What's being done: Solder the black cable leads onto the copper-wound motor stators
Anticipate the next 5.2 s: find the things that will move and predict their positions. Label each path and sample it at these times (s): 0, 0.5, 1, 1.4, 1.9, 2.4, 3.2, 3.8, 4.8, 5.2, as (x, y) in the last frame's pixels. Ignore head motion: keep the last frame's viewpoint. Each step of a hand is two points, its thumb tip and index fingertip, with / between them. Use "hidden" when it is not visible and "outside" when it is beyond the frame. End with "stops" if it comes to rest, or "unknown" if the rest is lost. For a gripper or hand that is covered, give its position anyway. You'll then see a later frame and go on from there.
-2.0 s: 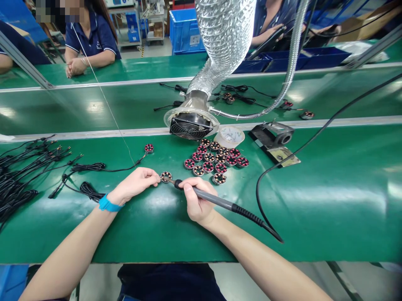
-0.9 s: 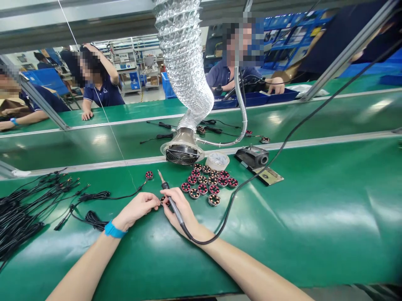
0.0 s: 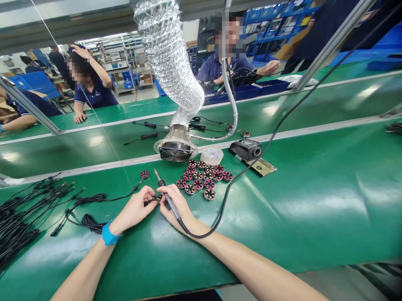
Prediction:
left hand: (157, 201)/(156, 197) (159, 201)/(159, 205) (159, 201)/(160, 205) (159, 200)/(158, 205) (158, 199)/(158, 205) (157, 199)/(158, 205) (154, 197)/(152, 201) (161, 200)/(157, 202) (157, 193)/(153, 199) (157, 193)/(156, 198)

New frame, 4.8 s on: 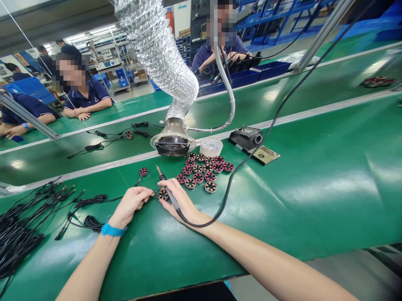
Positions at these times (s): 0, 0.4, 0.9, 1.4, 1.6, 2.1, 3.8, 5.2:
gray soldering iron: (170, 195) (170, 196) (170, 196) (171, 196) (171, 194) (179, 196) (180, 184) (173, 191)
copper-wound motor stator: (163, 195) (163, 196) (163, 196) (162, 195) (160, 194) (158, 194) hidden (122, 144)
bundled black cable: (92, 223) (93, 223) (93, 223) (92, 225) (90, 226) (87, 229) (102, 146) hidden
left hand: (156, 191)/(153, 197) (156, 190)/(155, 195) (158, 191)/(156, 193) (155, 187)/(157, 195) (147, 181)/(152, 189) (143, 185)/(149, 182) (158, 138)/(155, 134) (104, 140)/(98, 133)
right hand: (164, 200)/(157, 185) (164, 201)/(157, 185) (164, 201)/(157, 185) (164, 199)/(158, 184) (163, 196)/(158, 182) (169, 190)/(164, 181) (173, 189)/(169, 182) (168, 195)/(162, 188)

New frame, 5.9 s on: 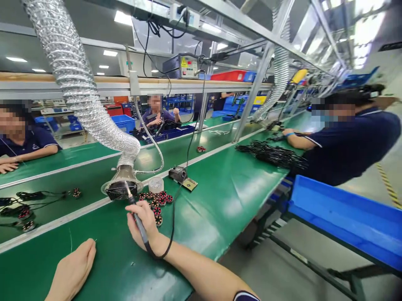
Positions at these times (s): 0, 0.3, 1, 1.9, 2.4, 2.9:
gray soldering iron: (139, 222) (163, 216) (184, 197) (222, 165) stops
bunch of motor stators: (201, 150) (201, 150) (201, 150) (201, 150) (201, 150) (193, 154)
left hand: (93, 245)/(91, 254) (94, 243)/(93, 241) (85, 248)/(89, 241) (195, 183)/(190, 185) (193, 159)/(185, 152) (193, 156)/(187, 152)
right hand: (131, 214)/(125, 208) (153, 203)/(149, 202) (175, 189)/(173, 189) (218, 161)/(219, 157) stops

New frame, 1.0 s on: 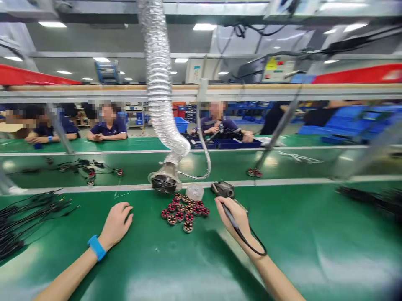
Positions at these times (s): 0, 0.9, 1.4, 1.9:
gray soldering iron: (230, 216) (305, 203) stops
left hand: (132, 213)/(135, 209) (249, 208)/(240, 207) (253, 179)/(243, 168) (254, 175)/(245, 168)
right hand: (220, 202)/(217, 202) (298, 194)/(302, 190) (302, 197)/(303, 192) (303, 197)/(302, 189)

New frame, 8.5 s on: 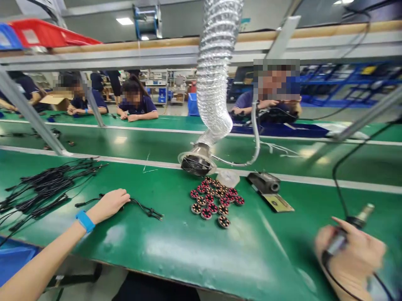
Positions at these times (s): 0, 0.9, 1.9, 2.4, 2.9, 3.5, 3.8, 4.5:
gray soldering iron: (339, 239) (191, 212) (179, 197) stops
bundled black cable: (119, 201) (109, 203) stops
left hand: (128, 199)/(125, 203) (162, 182)/(162, 186) (169, 185)/(165, 190) (170, 192)/(164, 197) (166, 183)/(166, 187) (167, 187)/(170, 189) (167, 186)/(166, 191) (173, 188)/(167, 194)
right hand: (333, 219)/(331, 218) (192, 210)/(182, 198) (169, 197)/(170, 183) stops

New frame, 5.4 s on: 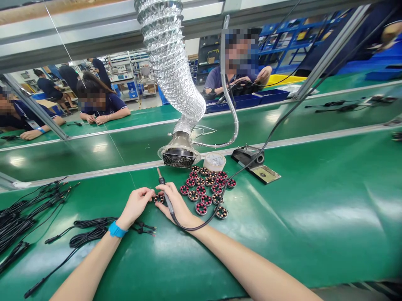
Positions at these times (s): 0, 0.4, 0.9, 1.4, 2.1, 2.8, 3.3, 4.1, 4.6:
gray soldering iron: (168, 200) (167, 201) (168, 199) (170, 199) (168, 197) (173, 195) (173, 194) (172, 195) (169, 198)
bundled black cable: (92, 223) (92, 223) (92, 223) (84, 224) (95, 221) hidden hidden (102, 216) (99, 216)
left hand: (156, 190)/(153, 199) (158, 197)/(154, 204) (146, 204)/(146, 208) (146, 221)/(143, 219) (154, 198)/(151, 203) (158, 203)/(155, 199) (154, 197)/(154, 196) (157, 198)/(158, 200) (158, 203)/(157, 207)
right hand: (159, 204)/(155, 189) (159, 204)/(155, 189) (161, 202)/(156, 189) (161, 201)/(157, 188) (160, 201)/(156, 187) (159, 196)/(160, 182) (153, 197)/(160, 182) (159, 195)/(161, 185) (159, 199)/(154, 189)

